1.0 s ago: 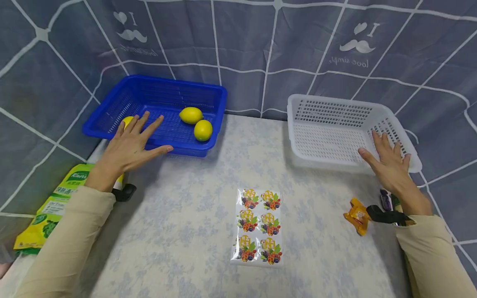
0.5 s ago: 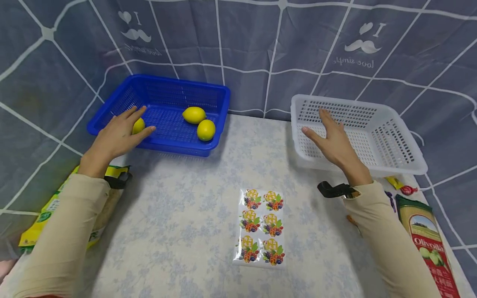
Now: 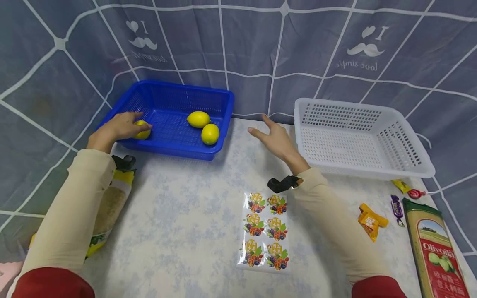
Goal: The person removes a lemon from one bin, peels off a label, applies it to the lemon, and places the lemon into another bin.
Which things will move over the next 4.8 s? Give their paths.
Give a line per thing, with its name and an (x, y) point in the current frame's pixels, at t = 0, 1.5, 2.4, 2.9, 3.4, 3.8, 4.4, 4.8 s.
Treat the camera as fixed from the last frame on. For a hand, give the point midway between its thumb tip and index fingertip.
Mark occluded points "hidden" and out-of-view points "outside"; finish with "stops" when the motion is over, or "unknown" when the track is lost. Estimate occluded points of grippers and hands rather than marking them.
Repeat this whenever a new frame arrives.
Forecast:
yellow lemon: (142, 130) (145, 125) (163, 113) (216, 125) (252, 137) (259, 136) (265, 148) (264, 154)
left hand: (143, 118) (143, 122) (163, 112) (215, 122) (250, 135) (255, 133) (256, 145) (256, 151)
right hand: (254, 120) (222, 127) (238, 130) (243, 129) (253, 131) (260, 133) (265, 145) (264, 152)

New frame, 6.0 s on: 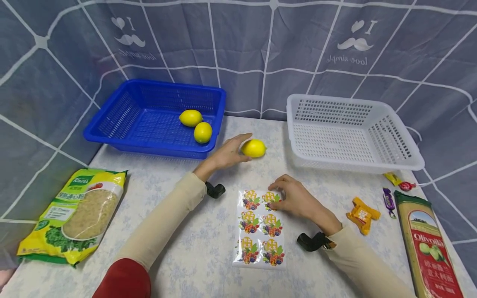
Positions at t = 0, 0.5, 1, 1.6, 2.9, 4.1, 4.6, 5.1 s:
sheet of fruit stickers: (260, 228) (261, 219) (267, 184) (272, 182) (259, 226) stops
colorful fruit sticker: (251, 199) (251, 191) (257, 168) (260, 163) (257, 154) stops
colorful fruit sticker: (271, 200) (273, 190) (284, 169) (286, 167) (270, 198) stops
left hand: (250, 146) (256, 153) (255, 159) (256, 154) (250, 148) (251, 149) (252, 144) (254, 145)
right hand: (266, 198) (268, 187) (280, 166) (283, 162) (265, 176) (252, 156) stops

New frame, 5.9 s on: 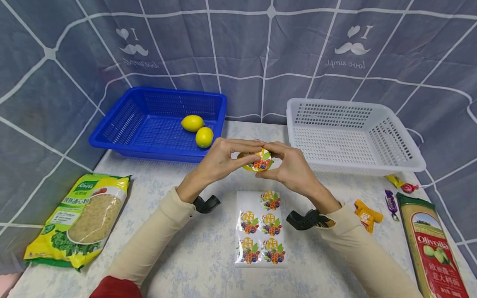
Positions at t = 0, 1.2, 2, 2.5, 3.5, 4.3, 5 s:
yellow lemon: (256, 161) (265, 155) (259, 154) (287, 149) (320, 151) (315, 153) (312, 154)
colorful fruit sticker: (259, 161) (270, 155) (264, 153) (292, 149) (323, 152) (317, 154) (314, 153)
left hand: (257, 156) (266, 153) (261, 152) (290, 146) (322, 153) (316, 152) (245, 127)
right hand: (254, 160) (268, 154) unknown

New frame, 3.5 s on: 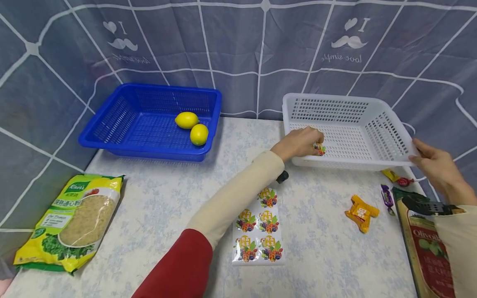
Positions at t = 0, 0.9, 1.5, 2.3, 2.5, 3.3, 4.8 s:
yellow lemon: (317, 149) (311, 152) (308, 155) stops
yellow lemon: (186, 120) (186, 120) (186, 120) (186, 120) (186, 120) (190, 120) (250, 131)
left hand: (319, 150) (313, 149) (240, 125) (185, 108) (184, 110) (185, 120) (248, 131)
right hand: (414, 143) (414, 145) (406, 131) (236, 123) (215, 127) (209, 131) (251, 128)

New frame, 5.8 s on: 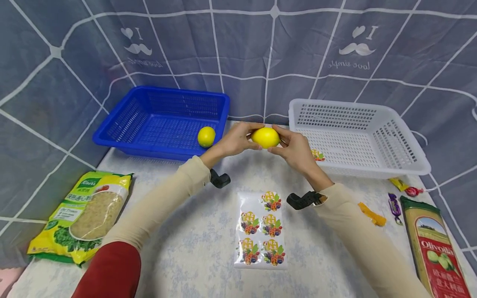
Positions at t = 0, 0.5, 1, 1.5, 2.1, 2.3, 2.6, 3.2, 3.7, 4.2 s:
yellow lemon: (265, 137) (261, 155) (261, 160) (262, 161) (262, 161) stops
sheet of fruit stickers: (261, 228) (261, 228) (261, 228) (261, 228) (261, 222) (258, 221) (258, 213) (259, 206) (268, 180) (268, 186)
colorful fruit sticker: (271, 200) (271, 200) (271, 200) (271, 200) (274, 195) (271, 193) (273, 187) (275, 180) (283, 169) (286, 157)
left hand: (262, 136) (257, 153) (257, 158) (257, 159) (258, 159) (258, 160) (259, 161) (270, 160) (275, 161) (274, 147)
right hand: (268, 136) (264, 154) (266, 159) (270, 186) (273, 193) (273, 187) (276, 184) (280, 178) (286, 166) (283, 179)

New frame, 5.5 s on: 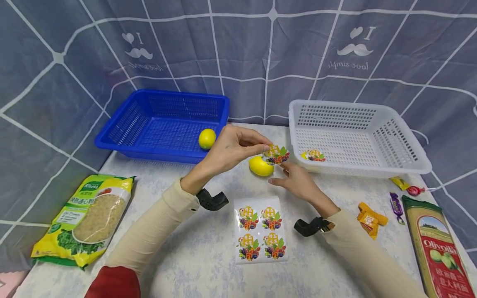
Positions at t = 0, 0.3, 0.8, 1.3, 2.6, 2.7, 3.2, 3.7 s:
yellow lemon: (261, 166) (260, 165) (263, 163) (268, 164) stops
colorful fruit sticker: (276, 155) (273, 155) (269, 160) (270, 164) (274, 165) stops
left hand: (267, 147) (266, 148) (264, 152) (266, 155) (269, 159) (270, 160) (268, 167) (272, 166)
right hand: (270, 172) (260, 165) (260, 165) (261, 164) (265, 164) (265, 164) (265, 166) (271, 166)

